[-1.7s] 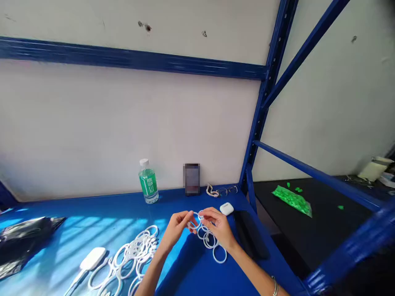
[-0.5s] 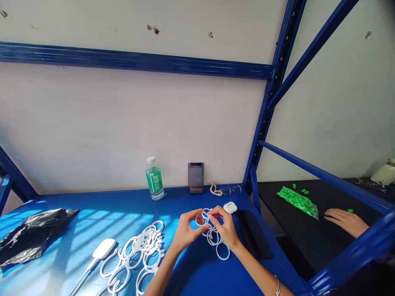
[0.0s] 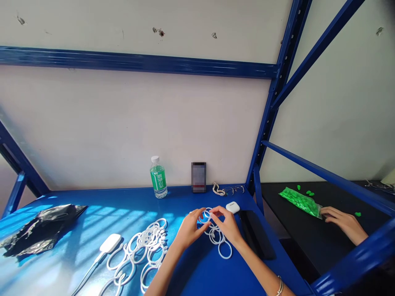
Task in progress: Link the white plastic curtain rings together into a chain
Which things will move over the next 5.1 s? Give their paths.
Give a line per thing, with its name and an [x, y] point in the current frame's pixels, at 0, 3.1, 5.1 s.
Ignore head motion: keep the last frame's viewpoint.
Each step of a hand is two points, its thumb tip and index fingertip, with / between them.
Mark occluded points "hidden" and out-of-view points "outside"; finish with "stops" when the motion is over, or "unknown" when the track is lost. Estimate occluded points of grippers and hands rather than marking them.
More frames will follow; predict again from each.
left hand: [210, 221]/[209, 209] [179, 221]/[180, 215] [187, 202]/[189, 201]

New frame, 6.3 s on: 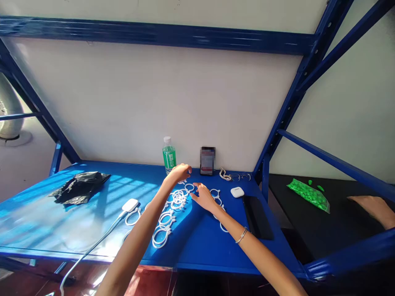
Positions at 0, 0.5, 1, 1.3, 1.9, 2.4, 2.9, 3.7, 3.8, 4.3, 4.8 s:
white plastic curtain ring: [184, 179] [199, 187] [202, 190] [204, 189] [206, 189] [206, 187] [207, 188] [207, 190] [207, 190] [218, 191] [218, 191]
left hand: [189, 175]/[192, 174] [204, 179]/[204, 181] [205, 182]/[204, 184] [208, 185]/[208, 184] [209, 185]/[209, 190] [210, 185]/[209, 184] [212, 192]/[210, 184] [214, 194]/[211, 186] [214, 194]/[211, 186] [197, 188]/[196, 186] [200, 187]/[199, 189]
right hand: [192, 193]/[192, 184] [208, 198]/[205, 192] [207, 190]/[203, 184] [209, 187]/[207, 188] [212, 186]/[209, 186] [212, 187]/[211, 187] [213, 187]/[211, 186] [214, 188]/[214, 190] [214, 189]/[214, 191] [223, 187]/[221, 188] [227, 192]/[225, 193]

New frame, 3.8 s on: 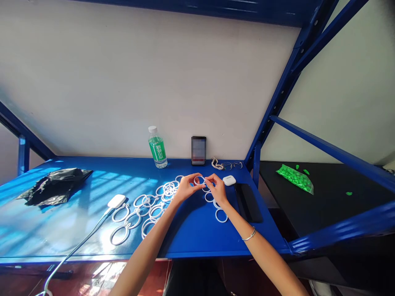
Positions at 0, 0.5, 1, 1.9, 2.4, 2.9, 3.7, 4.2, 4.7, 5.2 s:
white plastic curtain ring: [199, 181] [210, 181] [210, 181] hidden hidden hidden hidden hidden hidden hidden
white plastic curtain ring: hidden hidden [188, 177] [199, 182] [203, 182] [201, 183] [199, 181] [200, 184] [204, 178] [210, 184]
left hand: [206, 184]/[203, 176] [189, 179]/[188, 177] [192, 178]/[191, 180] [204, 178]/[202, 179] [208, 182]/[209, 179] [203, 176]/[198, 185] [207, 183]/[203, 181] [206, 185]/[196, 188] [203, 182]/[199, 175] [184, 185]/[185, 185]
right hand: [206, 179]/[206, 181] [215, 176]/[214, 178] [219, 181]/[217, 182] [201, 185]/[200, 178] [209, 177]/[206, 177] [205, 181]/[202, 177] [207, 179]/[206, 178] [206, 180]/[205, 181] [210, 177]/[209, 179] [215, 181]/[214, 183]

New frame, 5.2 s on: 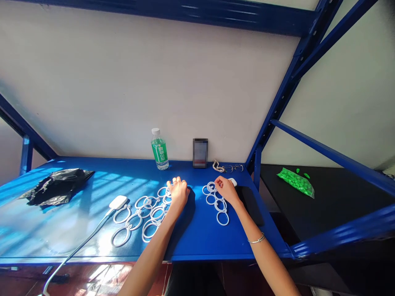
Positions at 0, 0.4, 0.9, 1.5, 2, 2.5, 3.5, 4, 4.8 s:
white plastic curtain ring: hidden [195, 181] [202, 183] [201, 184] [203, 179] [203, 183] [204, 184] [212, 186] [212, 186]
left hand: [185, 187]/[186, 187] [198, 183]/[199, 183] [205, 182]/[203, 177] [202, 178]/[201, 181] [208, 186]/[206, 174] [209, 188]/[203, 182] [209, 188]/[203, 184] [181, 183]/[184, 179] [186, 176]/[190, 171]
right hand: [216, 183]/[215, 185] [215, 182]/[214, 184] [206, 187]/[203, 178] [204, 186]/[202, 185] [210, 180]/[208, 178] [210, 180]/[208, 180] [210, 181]/[209, 182] [217, 180]/[215, 181] [218, 181]/[215, 184]

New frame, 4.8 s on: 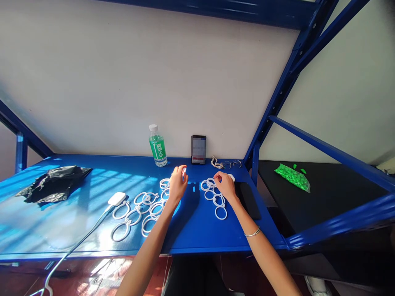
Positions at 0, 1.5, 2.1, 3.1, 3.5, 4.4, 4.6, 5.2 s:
white plastic curtain ring: [184, 173] [199, 177] [201, 178] [209, 179] [209, 179] hidden hidden hidden
white plastic curtain ring: hidden [163, 178] [163, 178] [163, 178] [163, 182] [197, 181] [199, 183] [204, 178]
left hand: [185, 173]/[188, 167] [199, 173]/[199, 174] [207, 182]/[204, 172] [187, 176]/[183, 170] [177, 179]/[178, 176] [199, 175]/[200, 174] [200, 176]/[202, 174] [202, 178]/[205, 171]
right hand: [217, 178]/[213, 180] [206, 179]/[203, 175] [208, 177]/[205, 175] [214, 174]/[212, 175] [215, 180]/[213, 179] [202, 185]/[198, 181] [199, 188]/[196, 183] [205, 180]/[202, 179]

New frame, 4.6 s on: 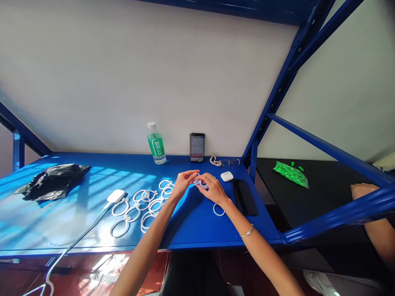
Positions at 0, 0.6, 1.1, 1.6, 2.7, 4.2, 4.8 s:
white plastic curtain ring: [197, 180] [202, 175] [200, 177] [201, 178] [209, 178] hidden hidden
left hand: [199, 173]/[200, 171] [201, 175]/[204, 169] [206, 181]/[205, 170] [207, 182]/[204, 174] [175, 178]/[176, 174] [202, 179]/[200, 175] [201, 177]/[200, 168]
right hand: [198, 185]/[194, 180] [204, 177]/[201, 176] [205, 177]/[202, 174] [207, 175]/[203, 176] [214, 173]/[212, 173] [201, 182]/[198, 178] [200, 179]/[198, 179]

